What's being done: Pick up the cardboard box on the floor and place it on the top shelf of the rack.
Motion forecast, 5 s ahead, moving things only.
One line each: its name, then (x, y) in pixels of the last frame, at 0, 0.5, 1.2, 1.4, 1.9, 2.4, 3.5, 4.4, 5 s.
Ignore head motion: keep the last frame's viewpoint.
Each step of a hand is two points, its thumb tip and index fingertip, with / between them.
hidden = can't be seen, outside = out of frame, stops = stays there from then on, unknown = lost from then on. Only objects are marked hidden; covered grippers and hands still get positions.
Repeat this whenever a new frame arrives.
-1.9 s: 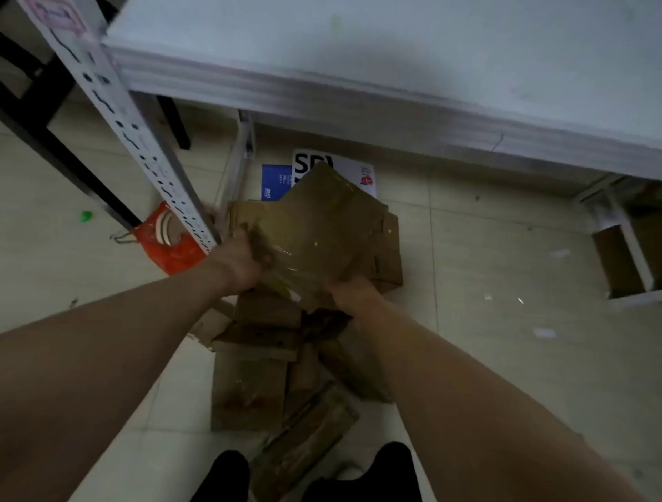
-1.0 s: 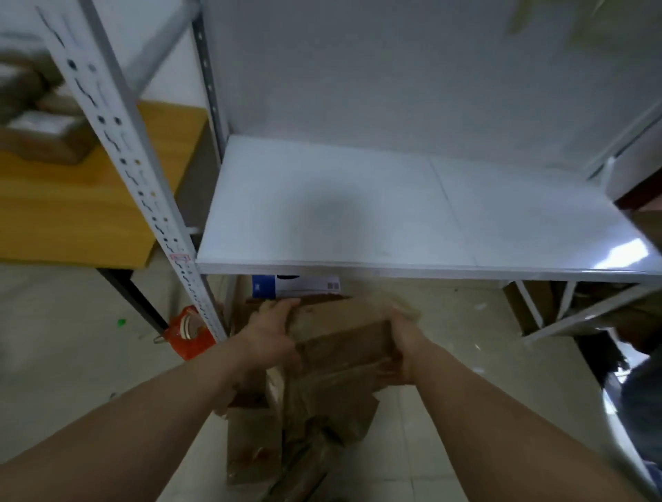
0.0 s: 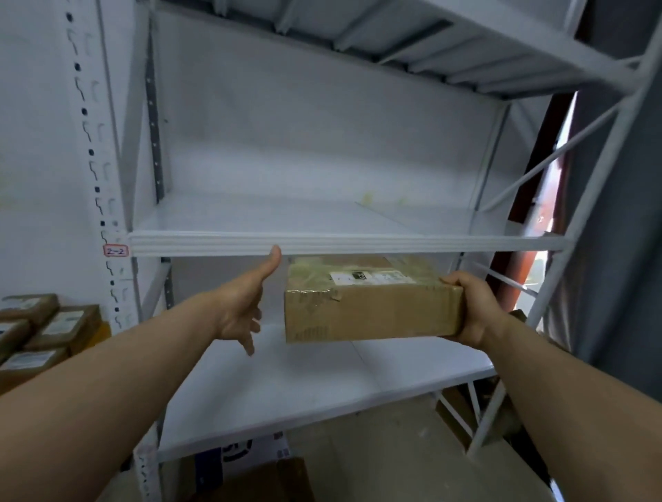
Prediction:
clear-taped cardboard box labeled 2-1-2: (370, 300) (358, 249) (316, 214) (330, 181) (318, 54) outside outside outside outside
left hand: (282, 251)/(263, 282) (298, 260)/(297, 243) (293, 162)/(310, 109) (286, 119)/(234, 60) (255, 120)/(256, 105) outside outside outside outside
right hand: (441, 282)/(425, 287) (455, 222)/(440, 230) (328, 163)/(363, 100) (376, 107)/(418, 107) (405, 52)/(410, 82) outside outside outside outside

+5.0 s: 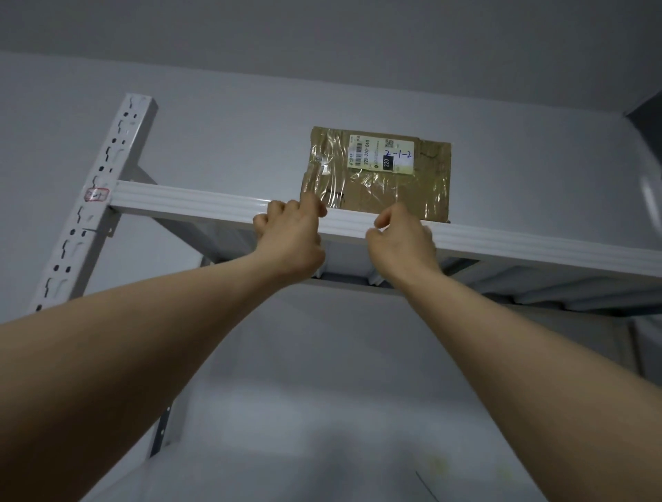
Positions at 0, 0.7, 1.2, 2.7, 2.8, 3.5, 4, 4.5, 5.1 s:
left hand: (309, 236)/(321, 208) (156, 455)/(164, 479) unknown
right hand: (377, 226)/(377, 221) (241, 495)/outside unknown

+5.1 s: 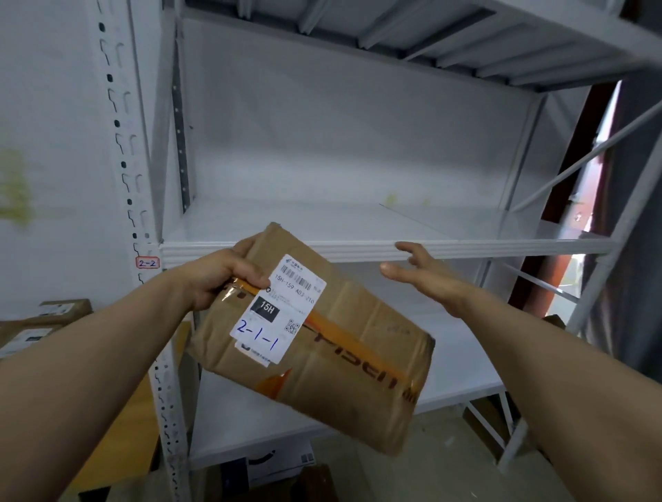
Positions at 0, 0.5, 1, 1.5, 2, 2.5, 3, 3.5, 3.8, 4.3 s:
orange-taped Pisen box labeled 2-1-1: (316, 340) (321, 336) (303, 9) outside outside outside outside outside outside outside
left hand: (267, 300)/(283, 263) (270, 257)/(288, 224) (206, 50)/(203, 36) outside outside outside outside outside outside outside
right hand: (380, 264)/(395, 244) (326, 262)/(323, 255) (399, 16)/outside outside outside outside outside outside outside outside

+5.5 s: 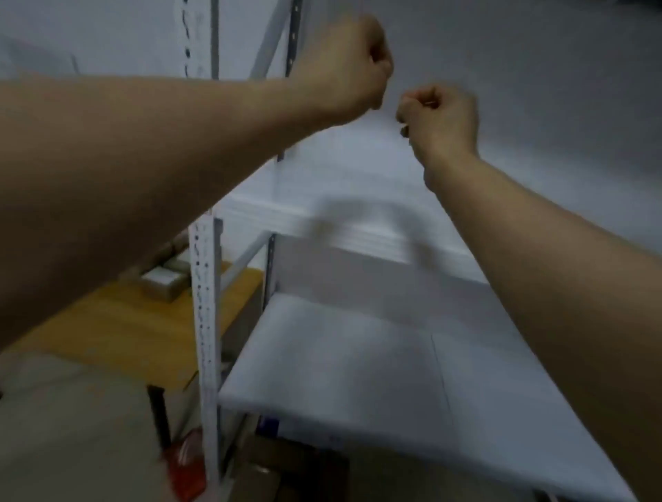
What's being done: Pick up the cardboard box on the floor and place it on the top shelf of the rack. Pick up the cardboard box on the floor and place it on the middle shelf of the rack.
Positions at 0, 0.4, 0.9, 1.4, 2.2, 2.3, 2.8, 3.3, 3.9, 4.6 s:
flat cardboard box labeled 2-2-4: hidden outside outside outside outside outside (266, 465) (345, 383) (518, 264) (621, 206)
left hand: (383, 57)/(386, 67) (258, 348)/(261, 353) outside outside outside outside (267, 437)/(253, 437) (343, 331)/(318, 348) (449, 252)/(446, 259) (559, 214)/(544, 202)
right hand: (410, 105)/(400, 107) (289, 368)/(284, 370) outside outside outside outside (297, 444)/(300, 451) (382, 340)/(378, 351) (562, 235)/(566, 236) outside

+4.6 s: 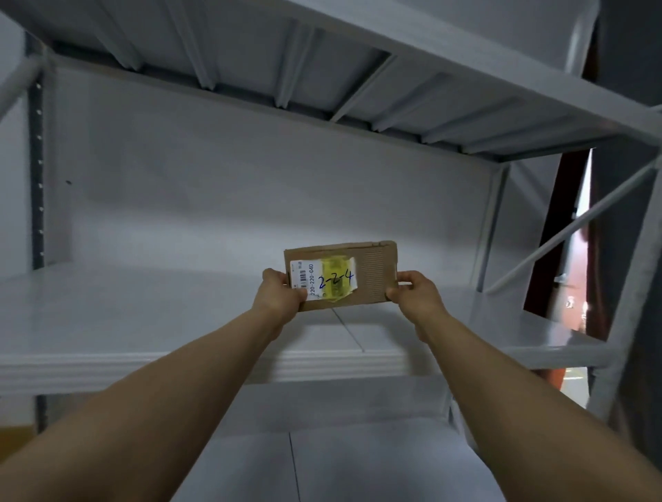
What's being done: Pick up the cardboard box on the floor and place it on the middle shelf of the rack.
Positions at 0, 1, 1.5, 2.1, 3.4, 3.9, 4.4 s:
flat cardboard box labeled 2-2-4: (341, 275) (349, 300) (342, 295) stops
left hand: (302, 290)/(287, 282) (311, 320)/(298, 299) (302, 311)/(293, 296) (296, 304)/(300, 301) outside outside outside
right hand: (388, 289)/(391, 279) (386, 319)/(390, 314) (377, 314)/(380, 309) (337, 305)/(333, 299) outside outside outside

